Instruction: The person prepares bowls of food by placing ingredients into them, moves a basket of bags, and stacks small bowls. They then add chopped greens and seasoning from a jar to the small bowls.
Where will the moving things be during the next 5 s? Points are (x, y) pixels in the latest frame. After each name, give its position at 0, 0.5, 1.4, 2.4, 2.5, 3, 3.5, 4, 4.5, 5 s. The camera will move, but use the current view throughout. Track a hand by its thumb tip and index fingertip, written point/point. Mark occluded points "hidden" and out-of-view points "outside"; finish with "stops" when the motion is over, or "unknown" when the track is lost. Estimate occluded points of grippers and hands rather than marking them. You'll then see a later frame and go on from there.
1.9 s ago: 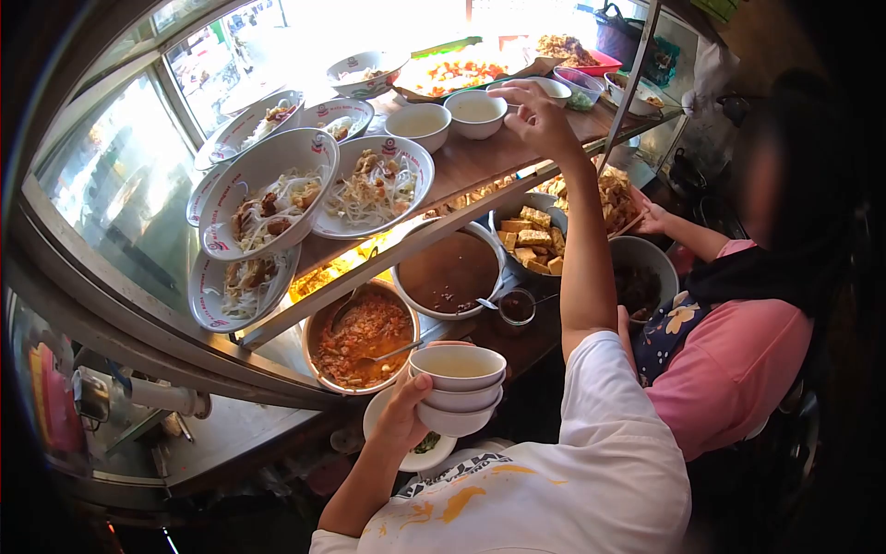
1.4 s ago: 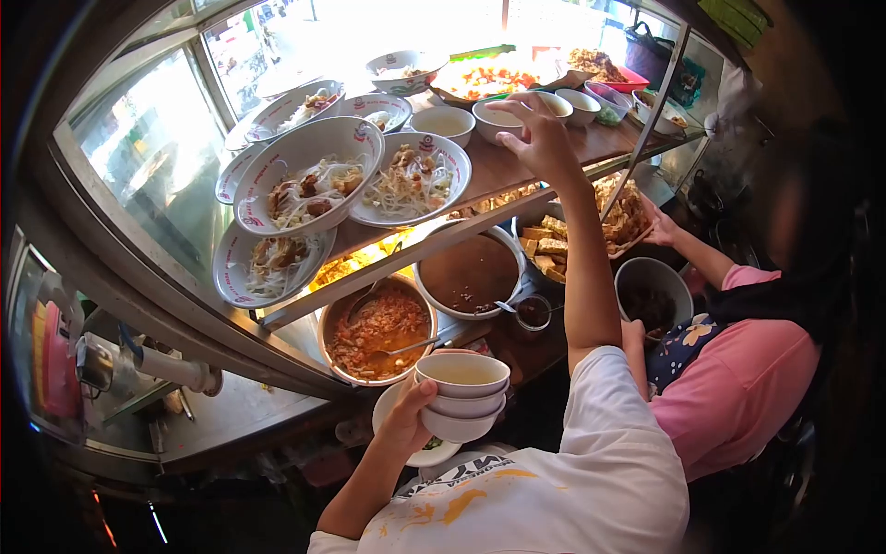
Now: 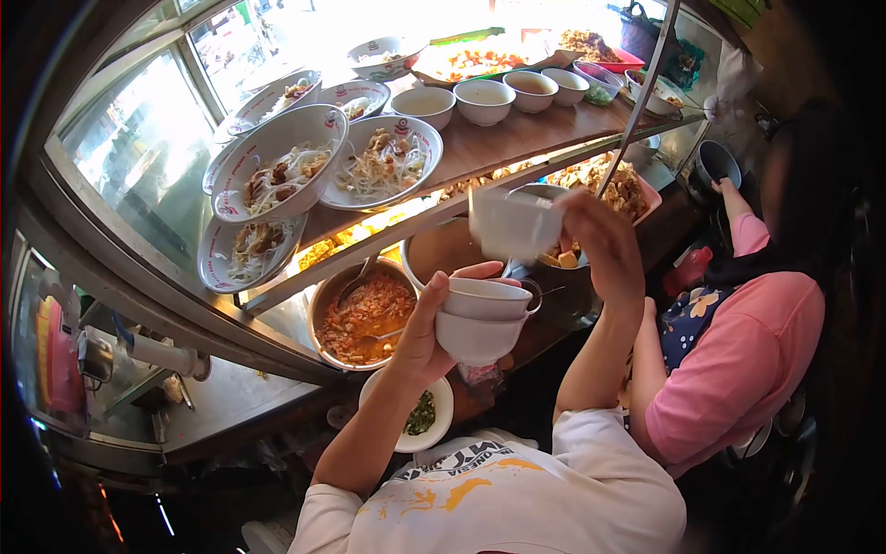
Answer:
small white bowl: (515, 222) (476, 127) stops
small white bowl: (483, 299) (483, 279) (541, 114) stops
small white bowl: (479, 337) (484, 314) (501, 271) (586, 108) stops
left hand: (434, 270)/(493, 267) (447, 264)/(485, 260) (497, 239)/(499, 220) (485, 325)/(472, 276) (450, 352)/(437, 304) (318, 418)/(317, 400) (300, 448)/(302, 439) (108, 414)/(112, 404) (193, 438)/(202, 433) (362, 431)/(357, 431)
right hand: (558, 219)/(545, 216) (511, 149)/(501, 138) (555, 133)/(557, 112) (593, 126)/(597, 107) (603, 128)/(608, 107) (513, 306)/(508, 302) (429, 392)/(438, 377) (431, 395)/(438, 378) (524, 187)/(519, 180) (508, 56)/(498, 58)

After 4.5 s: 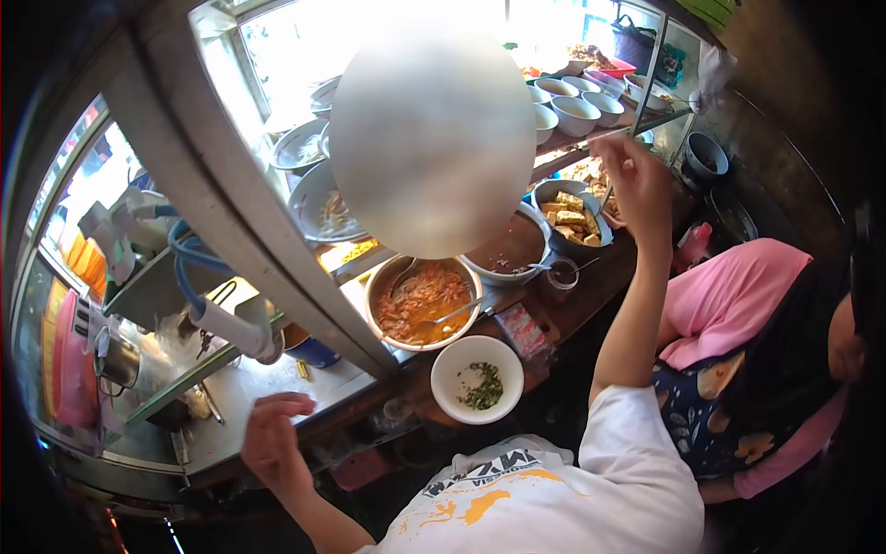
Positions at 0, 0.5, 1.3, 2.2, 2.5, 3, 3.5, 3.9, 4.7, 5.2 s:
metal spoon: hidden hidden hidden (492, 73) (500, 71) (501, 73) (511, 62) (511, 73) (515, 53) (493, 77)
left hand: (286, 413)/(295, 407) (437, 409)/(428, 413) (439, 389)/(443, 401) (420, 386)/(426, 394) (411, 384)/(413, 392) (421, 376)/(425, 386) stops
right hand: (603, 144)/(594, 143) (534, 66)/(524, 68) (516, 80)/(510, 78) (508, 68)/(496, 71) (518, 67)/(507, 67) (527, 61)/(517, 63) (534, 56)/(525, 60) (524, 60)/(512, 64) (539, 42)/(532, 43) (512, 68)/(501, 72)

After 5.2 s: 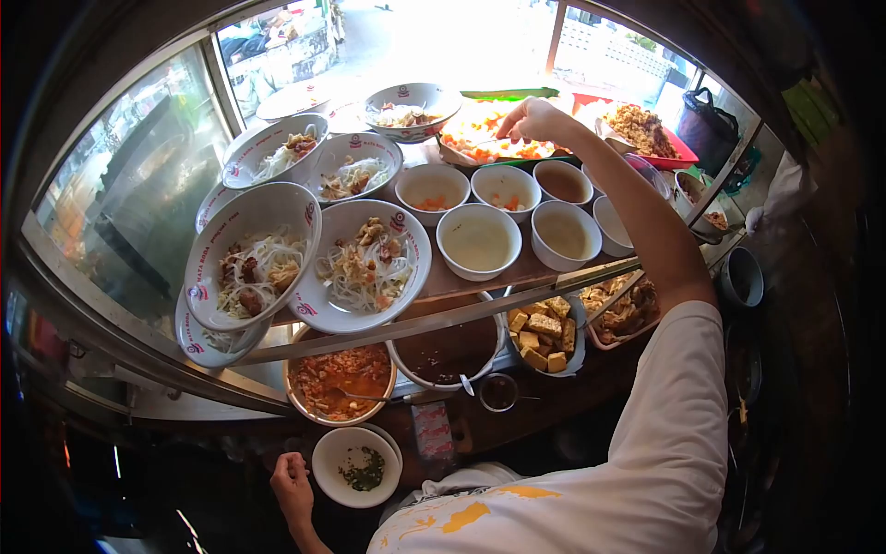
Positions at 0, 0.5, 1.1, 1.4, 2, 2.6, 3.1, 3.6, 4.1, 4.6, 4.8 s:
metal spoon: (487, 143) (517, 130) (551, 126) (542, 143) (526, 135) (625, 161) (537, 144) (525, 137) (525, 136) (521, 132) (517, 117)
right hand: (516, 135)/(501, 136) (561, 134)/(547, 130) (583, 116)/(573, 118) (561, 133)/(548, 135) (566, 135)/(552, 133) (662, 154)/(652, 149) (570, 134)/(560, 135) (562, 133)/(548, 129) (573, 137)/(556, 134) (576, 129)/(557, 124) (550, 107)/(539, 106)

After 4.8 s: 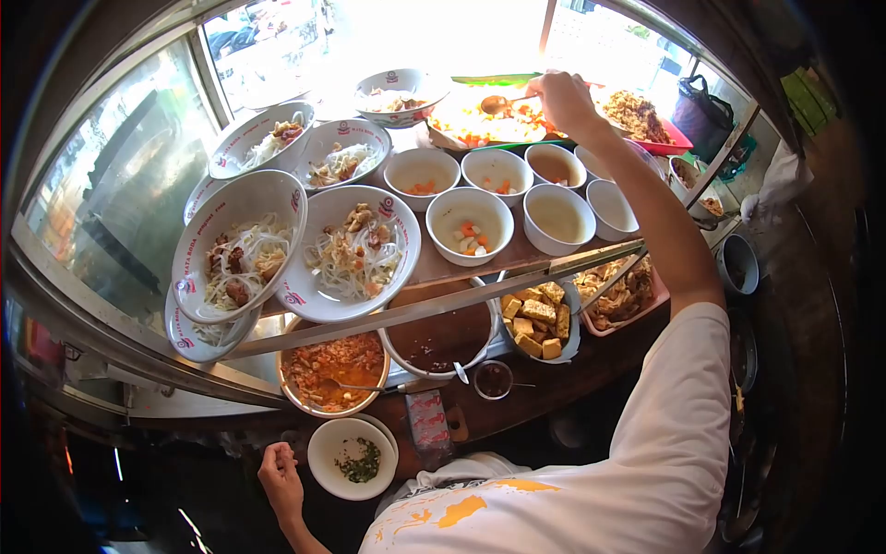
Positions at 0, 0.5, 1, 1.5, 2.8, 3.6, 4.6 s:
metal spoon: (508, 101) (491, 127) (539, 125) (555, 111) (606, 141) hidden hidden
left hand: (285, 446)/(289, 451) (283, 452)/(287, 457) (279, 444)/(284, 447) (280, 434)/(285, 438) (276, 431)/(279, 435) (291, 445)/(293, 443) (322, 483)/(317, 470)
right hand: (542, 90)/(531, 90) (510, 121)/(496, 119) (587, 130)/(573, 125) (601, 111)/(589, 110) (650, 147)/(639, 143) (545, 96)/(547, 92) (369, 468)/(360, 462)

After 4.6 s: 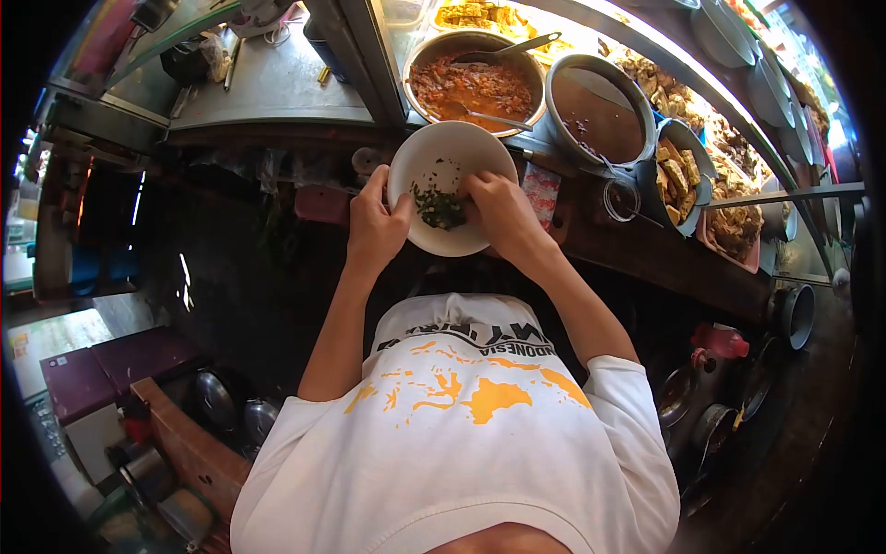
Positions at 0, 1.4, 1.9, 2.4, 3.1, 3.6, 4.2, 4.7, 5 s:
white bowl of chopped greens: (451, 188) (701, 150) (716, 159) (739, 169) (741, 175) (752, 186) (757, 184) (754, 185) (761, 188)
left hand: (404, 197)/(406, 178) (683, 105)/(686, 85) (709, 116)/(709, 99) (734, 124)/(733, 108) (745, 133)/(745, 108) (757, 143)/(758, 127) (760, 142)/(759, 124) (761, 144)/(760, 130) (767, 148)/(765, 133)
right hand: (471, 204)/(467, 192) (760, 43)/(754, 35) (724, 170)/(719, 151) (804, 104)/(801, 91) (776, 164)/(769, 141) (775, 189)/(771, 171) (809, 141)/(807, 128) (769, 205)/(762, 187) (776, 200)/(774, 187)

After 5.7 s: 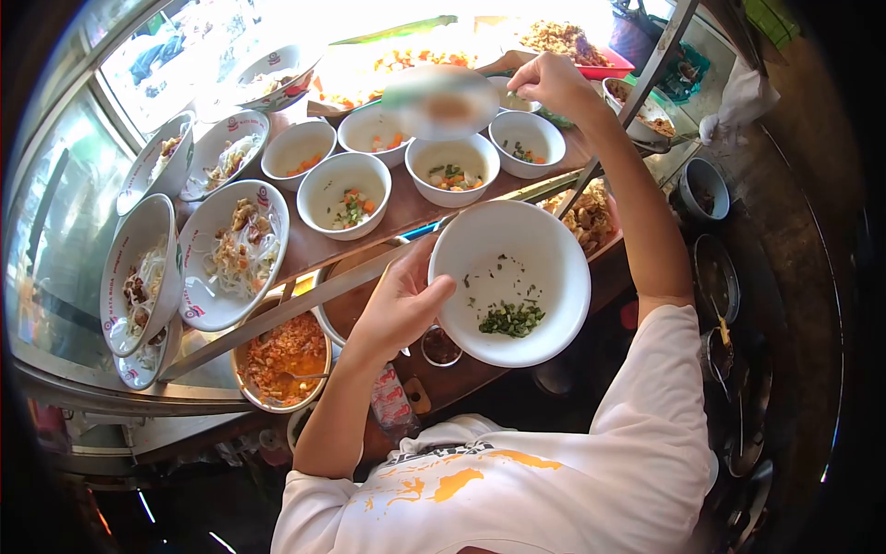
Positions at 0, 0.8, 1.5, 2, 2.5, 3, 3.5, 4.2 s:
white bowl of chopped greens: (509, 283) (508, 289) (479, 292) (462, 301) (465, 311) (442, 315) (415, 322) (417, 337)
left hand: (456, 281)/(460, 232) (457, 283)/(461, 238) (420, 297)/(427, 251) (404, 304)/(404, 252) (411, 316)/(416, 267) (384, 325)/(388, 268) (359, 335)/(362, 287) (365, 339)/(372, 301)
right hand: (518, 89)/(513, 84) (513, 331)/(496, 325) (473, 93)/(467, 91) (475, 109)/(473, 101) (490, 343)/(483, 331) (469, 236)/(453, 226) (389, 114)/(384, 109) (469, 356)/(436, 352)

